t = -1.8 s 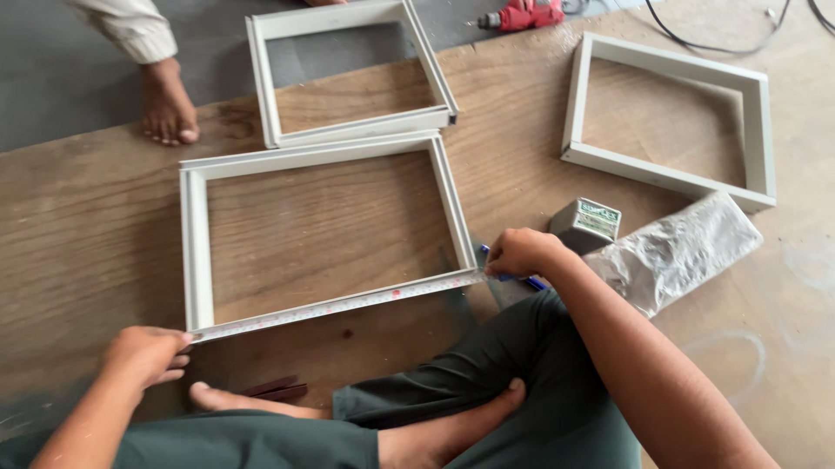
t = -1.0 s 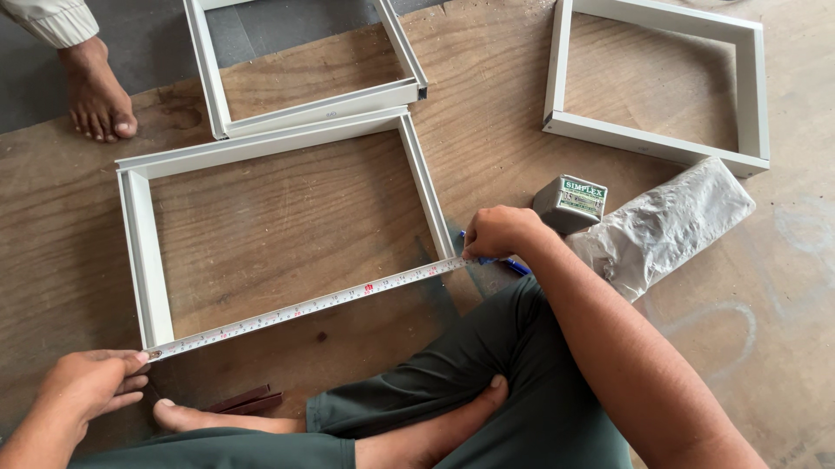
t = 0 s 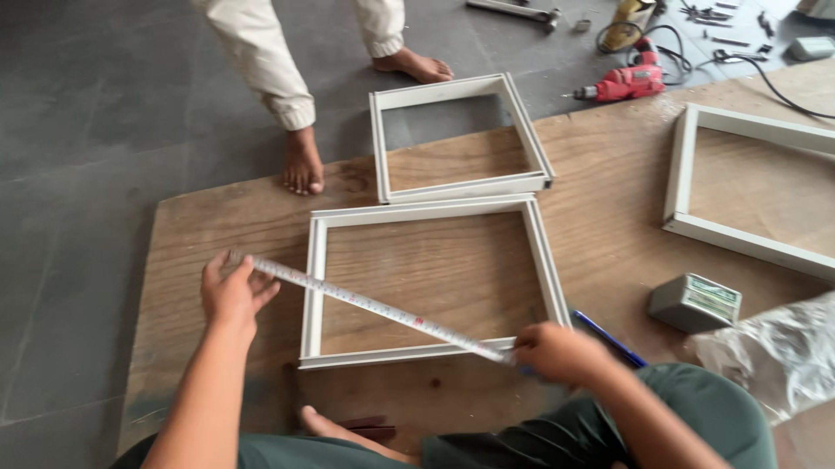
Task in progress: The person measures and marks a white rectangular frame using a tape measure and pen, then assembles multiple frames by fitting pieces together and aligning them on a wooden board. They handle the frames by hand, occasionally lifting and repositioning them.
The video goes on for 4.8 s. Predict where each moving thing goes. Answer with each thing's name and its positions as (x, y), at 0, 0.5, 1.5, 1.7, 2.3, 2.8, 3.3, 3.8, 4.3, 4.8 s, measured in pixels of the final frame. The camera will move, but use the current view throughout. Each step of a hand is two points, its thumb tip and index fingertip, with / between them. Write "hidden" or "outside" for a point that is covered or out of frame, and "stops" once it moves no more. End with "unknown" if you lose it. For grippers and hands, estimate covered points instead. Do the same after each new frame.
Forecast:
blue and white tape measure: (528, 362) (480, 386) (581, 360) (579, 386) (577, 381) (582, 377) (579, 371) (342, 426) stops
left hand: (250, 263)/(236, 254) (426, 253)/(416, 227) (506, 205)/(519, 196) (487, 195)/(503, 184) (483, 192)/(501, 185) (482, 191)/(503, 184) (480, 182)/(495, 171) (298, 231)/(299, 215) (311, 234)/(309, 216) (313, 236)/(314, 219)
right hand: (520, 357)/(516, 353) (464, 352)/(459, 357) (581, 324)/(577, 334) (571, 350)/(566, 353) (562, 348)/(557, 357) (568, 342)/(560, 352) (562, 336)/(553, 344) (341, 392)/(334, 394) (336, 388)/(332, 393) (322, 388)/(319, 407)

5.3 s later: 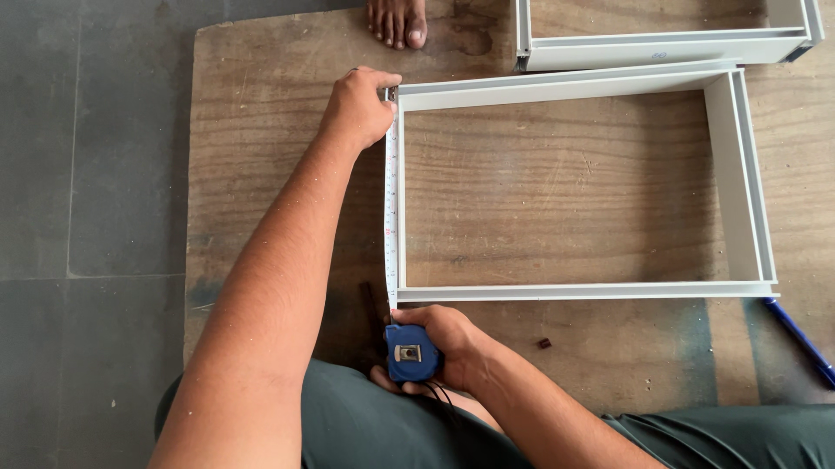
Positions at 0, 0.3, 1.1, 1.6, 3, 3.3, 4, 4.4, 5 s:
large white rectangular frame: (574, 186) (574, 186) (574, 186) (574, 186) (548, 188) (552, 190) (587, 187) (583, 184) (603, 149)
blue and white tape measure: (410, 353) (408, 348) (404, 339) (422, 341) hidden (790, 293) outside stops
left hand: (391, 106)/(396, 78) (391, 104)/(395, 78) (392, 103)/(398, 77) (366, 82)/(369, 55) (400, 205)/(387, 207) (400, 197)/(393, 205) (372, 188)/(398, 186) (389, 238)/(389, 192) (407, 209)/(390, 151)
right hand: (395, 309)/(393, 333) (395, 309)/(390, 328) (392, 301)/(390, 323) (406, 300)/(402, 316) (796, 242)/(822, 249) (814, 227)/outside outside (816, 251)/(774, 232) (725, 232)/(743, 189)

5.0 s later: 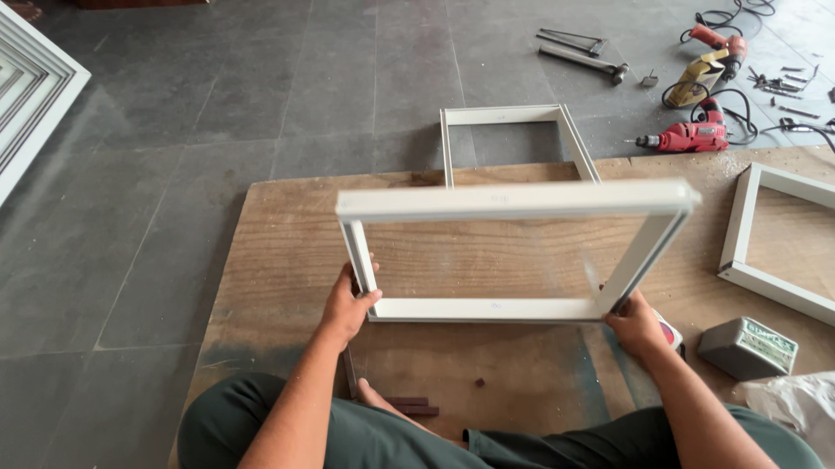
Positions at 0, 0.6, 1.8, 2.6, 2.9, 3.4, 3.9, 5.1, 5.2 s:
large white rectangular frame: (502, 254) (505, 270) (434, 199) (524, 216) (532, 206) (406, 242) (449, 243) (515, 202) (502, 193)
left hand: (380, 295)/(370, 256) (376, 300)/(373, 268) (442, 172)/(441, 169) (435, 236)/(419, 202) (504, 195)/(492, 161) (539, 226)/(545, 213) (324, 214)/(324, 183) (534, 180)/(552, 110) (539, 179)/(568, 113)
right hand: (604, 316)/(607, 287) (599, 315)/(611, 296) (527, 247)/(551, 188) (600, 230)/(609, 194) (617, 232)/(614, 219) (547, 260)/(571, 217) (570, 250)/(569, 242) (644, 256)/(710, 249) (636, 244)/(707, 203)

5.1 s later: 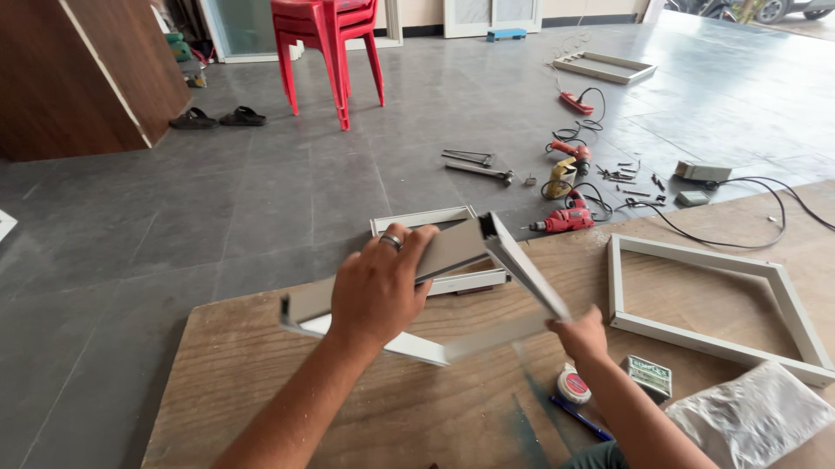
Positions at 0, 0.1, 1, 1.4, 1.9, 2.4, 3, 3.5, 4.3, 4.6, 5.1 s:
large white rectangular frame: (437, 293) (417, 289) (425, 301) (425, 300) (403, 312) (334, 331) (318, 363) (314, 367) stops
left hand: (430, 278)/(429, 231) (434, 276)/(440, 232) (359, 313)/(342, 275) (357, 321)/(342, 293) (327, 281)/(315, 278) (247, 281)/(245, 297) (258, 352)/(236, 339) (255, 396)/(239, 393) (274, 389)/(246, 364) (274, 387)/(238, 365) (266, 417)/(242, 367)
right hand: (547, 323)/(593, 309) (534, 313)/(574, 274) (516, 286)/(513, 249) (510, 281)/(515, 258) (480, 257)/(491, 260) (394, 312)/(411, 285) (380, 353)/(390, 348) (376, 374)/(388, 367) (356, 354)/(372, 323) (352, 340)/(369, 310) (326, 227)/(344, 200)

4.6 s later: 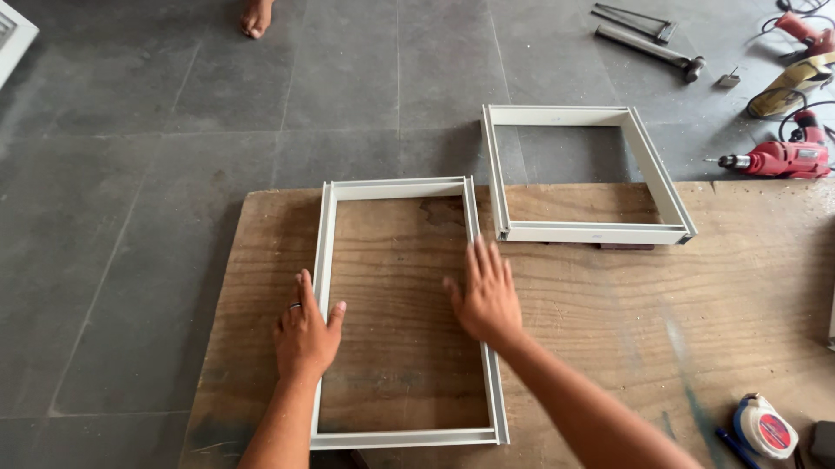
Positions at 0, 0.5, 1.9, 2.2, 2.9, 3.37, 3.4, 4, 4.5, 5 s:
large white rectangular frame: (404, 313) (404, 313) (390, 329) (348, 227) (442, 326) stops
left hand: (342, 306)/(301, 271) (339, 373)/(310, 298) (264, 360)/(273, 356) (51, 290)/(171, 284) (323, 325)/(339, 378) (291, 255)/(273, 247) (300, 250)/(282, 237) (385, 191)/(360, 164) (363, 150)/(338, 119) (376, 193)/(352, 165)
right hand: (445, 275)/(472, 237) (439, 108)/(472, 64) (516, 259)/(500, 202) (468, 107)/(480, 69) (481, 262)/(484, 238) (633, 215)/(641, 190) (632, 216)/(643, 188) (475, 429)/(507, 362) (501, 407)/(533, 330) (493, 404)/(485, 366)

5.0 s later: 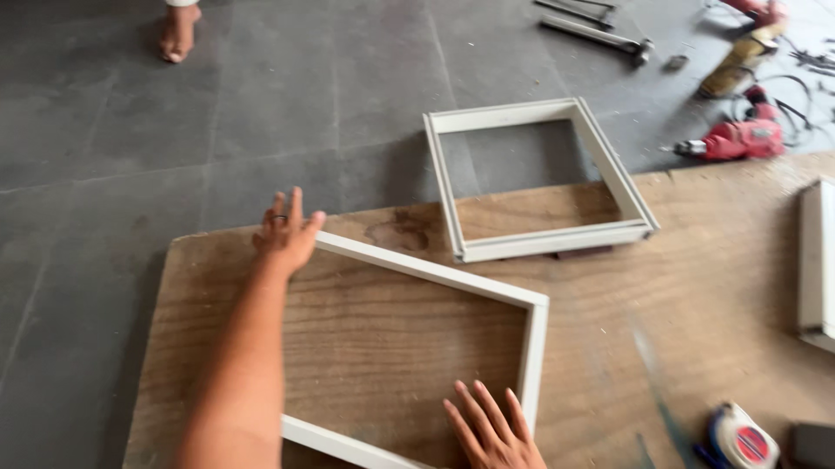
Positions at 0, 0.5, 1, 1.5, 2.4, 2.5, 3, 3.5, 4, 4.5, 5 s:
large white rectangular frame: (391, 365) (396, 360) (482, 446) (510, 467) (500, 416) (502, 416) (486, 399) (474, 395) stops
left hand: (321, 217)/(293, 189) (266, 323)/(249, 305) (180, 281)/(255, 338) (161, 311)/(261, 298) (226, 270)/(270, 285) (224, 265)/(270, 279) (298, 306)/(287, 319) (330, 306)/(297, 299) (328, 353)/(298, 334) (329, 378)/(297, 361) (319, 378)/(296, 373)
right hand: (463, 434)/(450, 395) outside/(502, 451) (673, 255)/(672, 280) (763, 267)/(654, 269) (659, 243)/(644, 264) (650, 255)/(642, 270) (637, 309)/(637, 293) (590, 292)/(604, 290) (607, 340)/(611, 325) (605, 382)/(620, 356) (607, 382)/(619, 365)

